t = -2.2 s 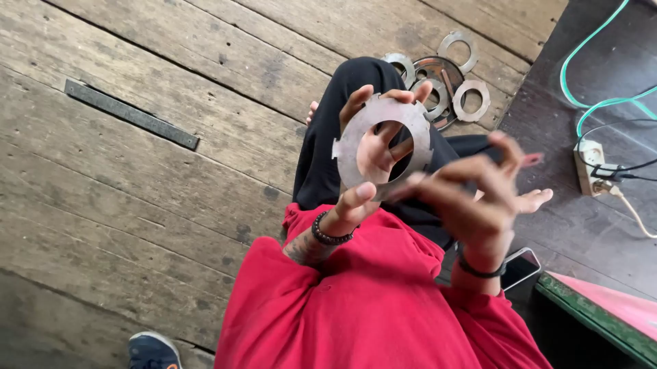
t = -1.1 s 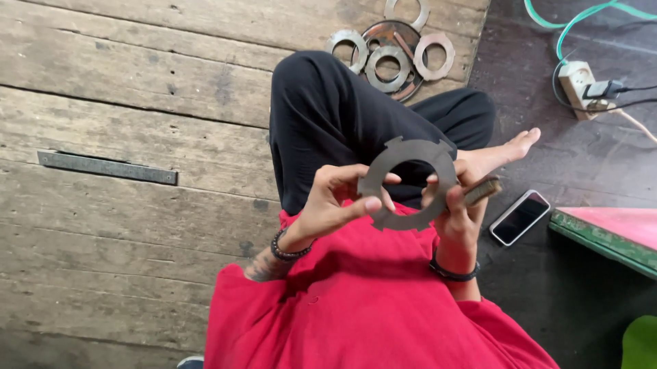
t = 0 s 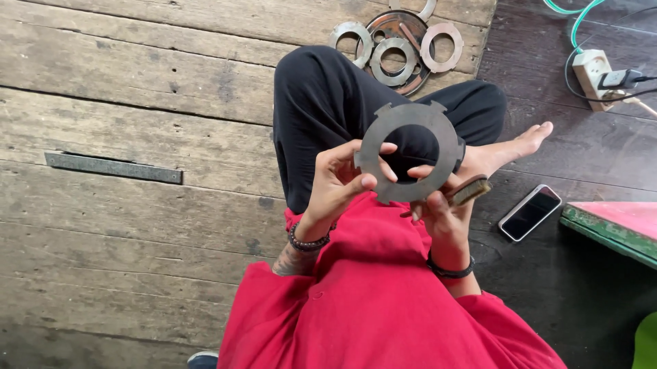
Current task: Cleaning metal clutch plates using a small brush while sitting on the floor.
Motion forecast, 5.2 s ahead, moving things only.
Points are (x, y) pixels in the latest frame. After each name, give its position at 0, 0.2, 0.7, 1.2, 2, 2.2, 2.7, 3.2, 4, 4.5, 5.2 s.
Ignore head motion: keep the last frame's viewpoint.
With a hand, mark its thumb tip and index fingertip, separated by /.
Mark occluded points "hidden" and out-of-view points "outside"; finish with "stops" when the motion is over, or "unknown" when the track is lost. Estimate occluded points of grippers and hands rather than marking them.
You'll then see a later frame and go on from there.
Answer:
notched steel clutch plate: (410, 153) (412, 147) (392, 161) (389, 170) (401, 184) (401, 183) (391, 180) (392, 179) (391, 182) (381, 180) (323, 132)
small pink-handled brush: (467, 192) (466, 191) (402, 212) (446, 161) (418, 148) (423, 141) (430, 140) (427, 137) (431, 106) (423, 127) (362, 181)
left hand: (378, 179)/(391, 146) (385, 167)/(389, 132) (399, 216)/(391, 104) (352, 231)/(400, 115) (394, 247)/(414, 127) (391, 245)/(413, 131) (353, 216)/(411, 133) (352, 210)/(402, 144) (354, 224)/(403, 136) (345, 228)/(396, 127) (322, 196)/(325, 77)
right hand: (435, 195)/(417, 171) (437, 188)/(418, 165) (380, 204)/(377, 180) (456, 166)/(444, 145) (417, 159)/(435, 133) (419, 150)/(439, 123) (392, 175)/(386, 174) (380, 187)/(374, 192) (381, 156)/(389, 139) (405, 134)/(403, 135) (377, 176)/(366, 170)

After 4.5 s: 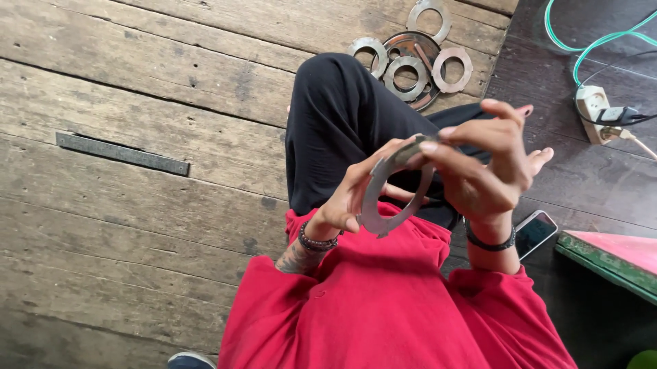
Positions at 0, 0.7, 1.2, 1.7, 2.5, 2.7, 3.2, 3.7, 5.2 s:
notched steel clutch plate: (396, 188) (344, 136) (347, 147) (348, 164) (362, 175) (380, 186) (373, 189) (382, 193) (392, 188)
small pink-handled brush: (443, 140) (379, 186) (379, 164) (385, 191) (398, 153) (409, 146) (390, 157) (416, 144) (422, 133)
left hand: (358, 231)/(414, 139) (338, 197)/(350, 85) (355, 215)/(326, 89) (355, 238)/(336, 104) (349, 250)/(359, 114) (359, 258)/(382, 132) (360, 245)/(400, 165) (361, 253)/(393, 151) (369, 247)/(404, 145)
right hand: (425, 146)/(424, 146) (395, 183)/(384, 176) (390, 171)/(387, 159) (393, 197)/(389, 187) (398, 160)/(404, 143) (407, 146)/(413, 133) (397, 160)/(400, 146) (402, 148)/(404, 149) (414, 129)/(423, 120)

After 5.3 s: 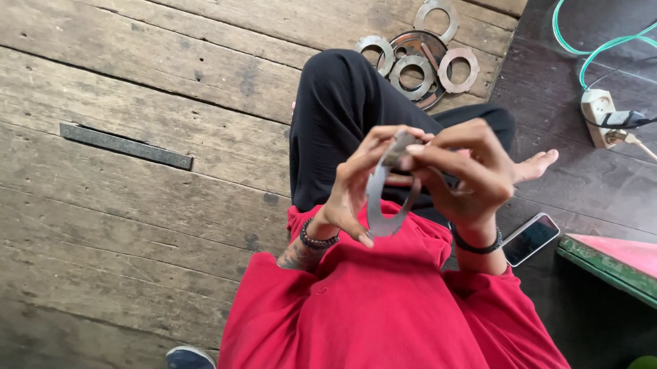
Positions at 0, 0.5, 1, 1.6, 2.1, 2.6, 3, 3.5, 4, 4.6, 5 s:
notched steel clutch plate: (394, 187) (380, 178) (359, 182) (294, 203) (278, 215) (299, 231) (309, 226) (304, 233) (319, 225) (331, 210) (327, 214)
small pink-handled brush: (407, 161) (411, 146) (386, 131) (326, 134) (329, 154) (323, 147) (329, 160) (323, 139) (330, 180) (332, 203) (334, 198)
left hand: (378, 247)/(410, 147) (368, 244)/(388, 124) (350, 262)/(380, 156) (336, 256)/(250, 156) (311, 272)/(259, 160) (355, 258)/(253, 234) (368, 251)/(259, 235) (366, 267)/(249, 238) (374, 249)/(268, 226) (313, 193)/(280, 157) (371, 221)/(294, 214)
right hand: (408, 167)/(417, 151) (410, 153)/(416, 134) (388, 134)/(391, 115) (359, 158)/(334, 139) (362, 161)/(329, 146) (337, 154)/(338, 142) (350, 165)/(343, 157) (346, 147)/(340, 137) (348, 177)/(346, 173) (348, 193)/(346, 196) (354, 186)/(350, 192)

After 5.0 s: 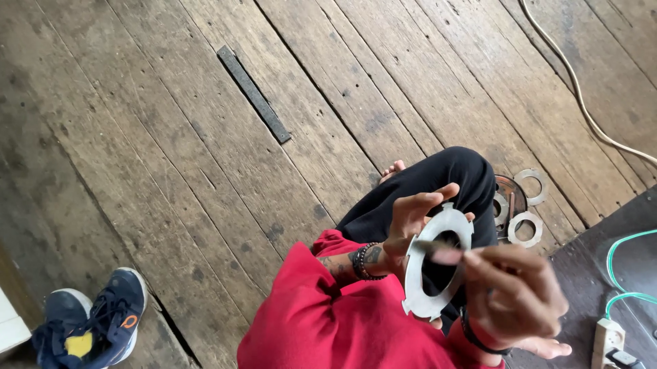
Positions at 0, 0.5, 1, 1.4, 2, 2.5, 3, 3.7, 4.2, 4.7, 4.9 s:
notched steel clutch plate: (438, 262) (437, 262) (440, 256) (444, 260) (444, 256) (442, 247) (464, 233) (460, 257) (462, 256) (462, 237) (457, 240)
small pink-handled brush: (447, 255) (474, 223) (442, 264) (465, 242) (449, 254) (476, 201) (468, 242) (524, 239) (494, 248) (471, 228) (466, 233)
left hand: (456, 293)/(430, 243) (430, 238)/(434, 195) (447, 256)/(449, 191) (423, 230)/(448, 187) (431, 223)/(451, 186) (450, 307)/(469, 206) (425, 282)/(490, 220) (409, 297)/(486, 235) (424, 312)/(481, 226) (453, 300)/(449, 214) (459, 292)/(449, 218)
right hand: (466, 259)/(473, 261) (492, 233)/(497, 231) (456, 265)/(462, 267) (480, 247)/(491, 246) (468, 260)/(473, 261) (494, 212)/(500, 210) (469, 237)/(475, 245) (534, 227)/(543, 239) (488, 239)/(505, 251) (478, 241)/(493, 238) (474, 247)/(485, 242)

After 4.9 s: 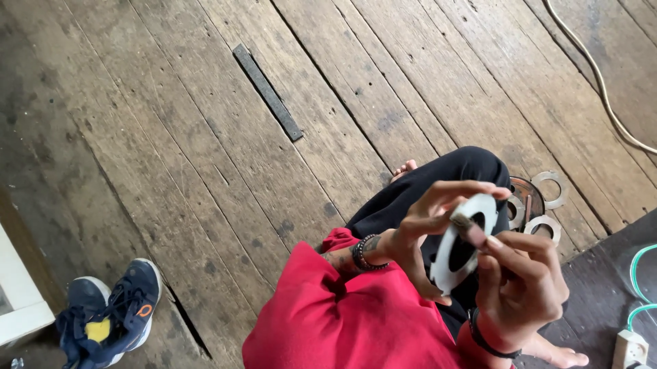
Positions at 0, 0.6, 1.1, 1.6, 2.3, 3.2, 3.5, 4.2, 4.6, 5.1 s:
notched steel clutch plate: (464, 242) (478, 261) (465, 262) (463, 271) (467, 264) (468, 253) (472, 250) (472, 248) (472, 238) (439, 201)
small pink-handled brush: (475, 235) (509, 227) (510, 250) (528, 254) (507, 261) (473, 269) (482, 259) (489, 246) (467, 264) (480, 242)
left hand: (466, 295)/(455, 219) (470, 313)/(479, 234) (410, 306)/(485, 239) (407, 312)/(485, 259) (422, 319)/(496, 245) (430, 314)/(466, 228) (439, 308)/(457, 225) (446, 309)/(471, 227) (446, 302)/(453, 213) (408, 263)/(421, 134)
right hand: (483, 250)/(495, 245) (511, 242)/(525, 240) (507, 243)/(523, 249) (535, 245)/(546, 253) (511, 251)/(520, 257) (478, 269)/(483, 267) (485, 251)/(497, 253) (498, 244)/(511, 239) (475, 267)/(488, 258) (488, 249)/(502, 241)

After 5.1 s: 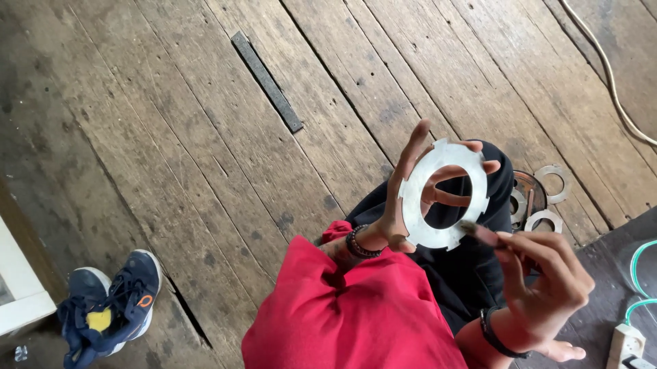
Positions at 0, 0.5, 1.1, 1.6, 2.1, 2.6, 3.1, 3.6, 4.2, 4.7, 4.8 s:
notched steel clutch plate: (445, 195) (457, 199) (456, 214) (456, 205) (461, 212) (477, 204) (475, 227) (481, 235) (493, 233) (483, 246) (487, 237)
small pink-handled brush: (486, 237) (459, 260) (488, 238) (456, 264) (499, 236) (467, 258) (524, 214) (536, 217) (492, 238) (539, 224) (500, 243)
left hand: (412, 258)/(427, 124) (444, 267)/(453, 150) (429, 271)/(461, 163) (431, 263)/(457, 151) (439, 266)/(457, 162) (475, 261)/(483, 162) (439, 284)/(486, 187) (436, 285)/(497, 202) (448, 303)/(504, 204) (429, 309)/(512, 226) (438, 304)/(503, 213)
right hand: (494, 243)/(509, 236) (464, 263)/(479, 254) (499, 238)/(509, 238) (460, 267)/(476, 261) (501, 243)/(519, 241) (471, 262)/(485, 257) (529, 224)/(547, 220) (541, 229)/(558, 224) (497, 245)/(511, 243) (540, 229)/(560, 230) (499, 251)/(510, 248)

